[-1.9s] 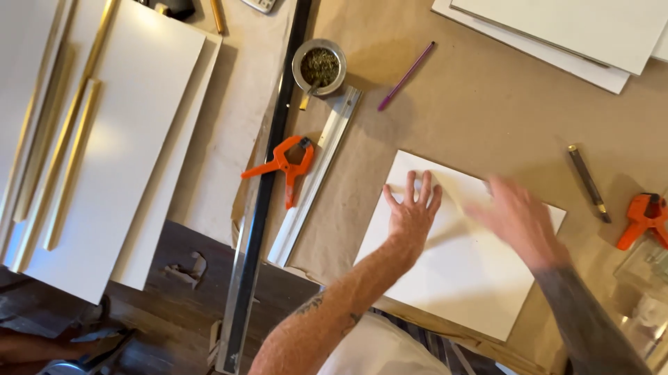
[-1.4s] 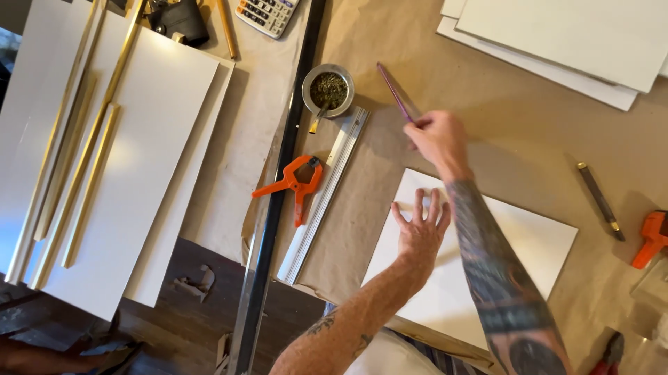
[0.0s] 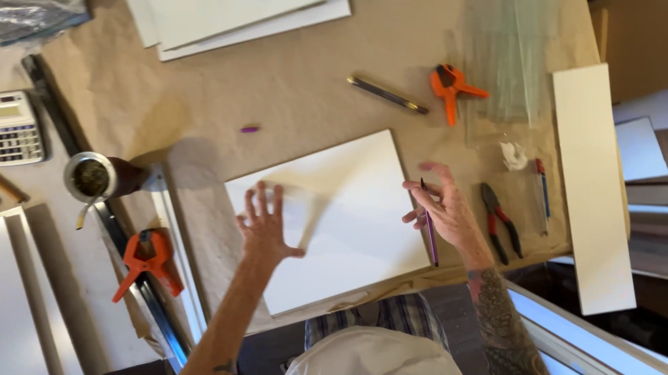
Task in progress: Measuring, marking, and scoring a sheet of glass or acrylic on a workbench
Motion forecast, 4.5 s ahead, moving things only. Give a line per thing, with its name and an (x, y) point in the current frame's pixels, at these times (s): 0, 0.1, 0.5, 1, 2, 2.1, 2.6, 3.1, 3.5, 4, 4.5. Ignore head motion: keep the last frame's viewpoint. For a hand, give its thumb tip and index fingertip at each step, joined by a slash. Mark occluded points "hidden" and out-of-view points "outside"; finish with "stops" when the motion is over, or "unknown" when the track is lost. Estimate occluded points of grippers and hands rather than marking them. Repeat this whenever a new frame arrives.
purple marker pen: (429, 224) (445, 234) (451, 205) (394, 214) (460, 157) (455, 146) (424, 139) (422, 139) (464, 192) (473, 274) (472, 278)
left hand: (301, 258)/(277, 188) (302, 258)/(277, 188) (304, 258)/(278, 187) (306, 257)/(280, 188) (373, 222)/(383, 148) stops
right hand: (412, 189)/(419, 168) (424, 195)/(423, 188) (445, 191)/(446, 180) (389, 215)/(395, 193) (429, 151)/(414, 158) (427, 136)/(416, 132) (406, 129)/(409, 127) (402, 129)/(406, 128) (437, 182)/(439, 180) (443, 260)/(449, 258) (444, 263)/(449, 263)

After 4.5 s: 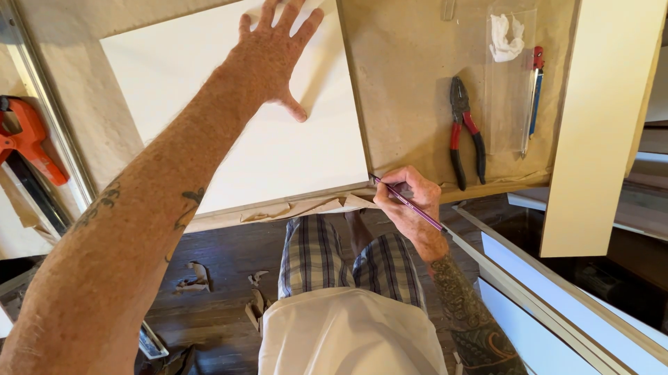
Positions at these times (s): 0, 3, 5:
purple marker pen: (409, 204) (209, 251) (271, 289)
right hand: (380, 184)/(385, 184) (181, 242)/(186, 226) (249, 250)/(241, 243)

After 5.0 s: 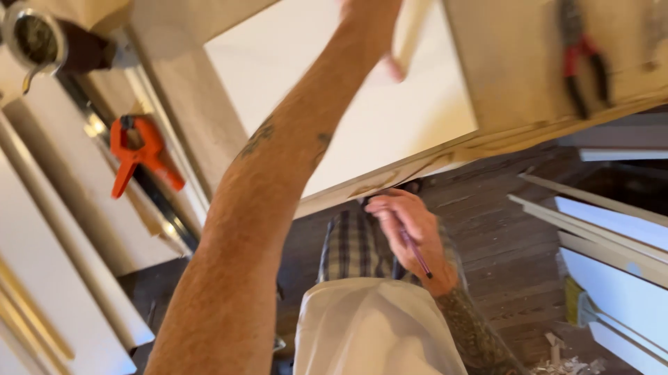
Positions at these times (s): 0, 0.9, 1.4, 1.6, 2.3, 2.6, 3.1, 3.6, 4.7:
white rectangular board: (350, 89) (350, 89) (350, 89) outside outside outside stops
purple marker pen: (411, 246) (467, 117) (507, 94) outside outside outside outside (527, 23) (551, 86)
small purple pen cap: hidden outside outside outside outside outside (242, 1) (433, 122) (487, 154)
right hand: (380, 212)/(370, 207) (440, 120)/(448, 93) (468, 95)/(482, 71) outside outside outside outside (521, 38)/(492, 66) (519, 136)/(500, 139)

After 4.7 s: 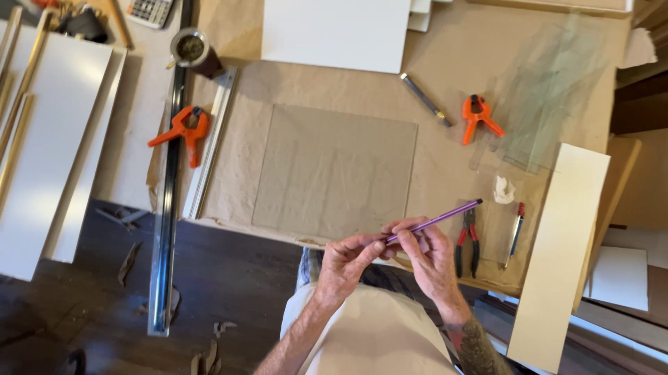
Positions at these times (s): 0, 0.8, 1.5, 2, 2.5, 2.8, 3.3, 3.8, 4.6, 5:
purple marker pen: (430, 222) (253, 147) (238, 98) stops
small purple pen cap: (388, 241) (288, 165) (230, 122) stops
clear glass sheet: (336, 174) (336, 174) (336, 174) (332, 177) (333, 175) (333, 183) (333, 191) stops
left hand: (386, 246)/(391, 238) (239, 167)/(246, 168) (212, 173)/(196, 161) (269, 225)/(253, 202) (275, 228)/(256, 205) (274, 238)/(255, 214) (272, 247)/(255, 221) (268, 252)/(258, 222) (293, 273)/(289, 269) (203, 208)/(194, 202)
right hand: (401, 232)/(394, 231) (301, 197)/(295, 190) (389, 233)/(392, 229) (398, 251)/(401, 229) (396, 257)/(406, 229) (394, 270)/(407, 239) (390, 285)/(406, 252) (391, 277)/(404, 257) (402, 266)/(407, 255) (412, 269)/(411, 256)

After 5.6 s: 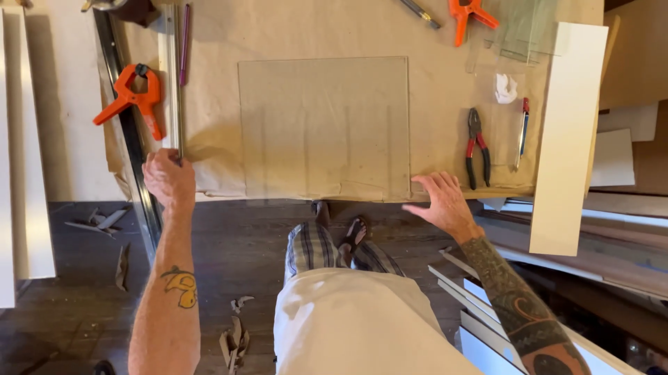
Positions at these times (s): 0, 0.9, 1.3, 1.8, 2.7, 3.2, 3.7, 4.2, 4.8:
short aluminum straightedge: (172, 99) (190, 117) (360, 103) (389, 107) (391, 105) (393, 103) (394, 109) (395, 128) (393, 118)
left hand: (182, 161)/(176, 155) (215, 173)/(186, 152) (372, 171)/(349, 147) (401, 169)/(377, 146) (385, 215)/(396, 155) (390, 212)/(401, 154) (395, 211)/(403, 153) stops
right hand: (407, 204)/(412, 180) (400, 201)/(412, 177) (411, 182)/(420, 169) (421, 164)/(420, 158) (401, 211)/(414, 167) (400, 209)/(415, 166) (401, 207)/(416, 166) stops

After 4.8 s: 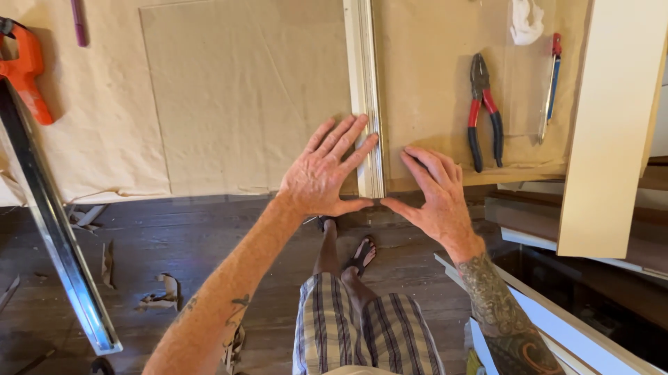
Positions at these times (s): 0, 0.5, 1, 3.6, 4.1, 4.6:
short aluminum straightedge: (364, 83) (362, 62) (365, 71) hidden hidden hidden
right hand: (382, 202)/(402, 155) (419, 37)/(432, 25) outside (494, 141)/(488, 142) unknown

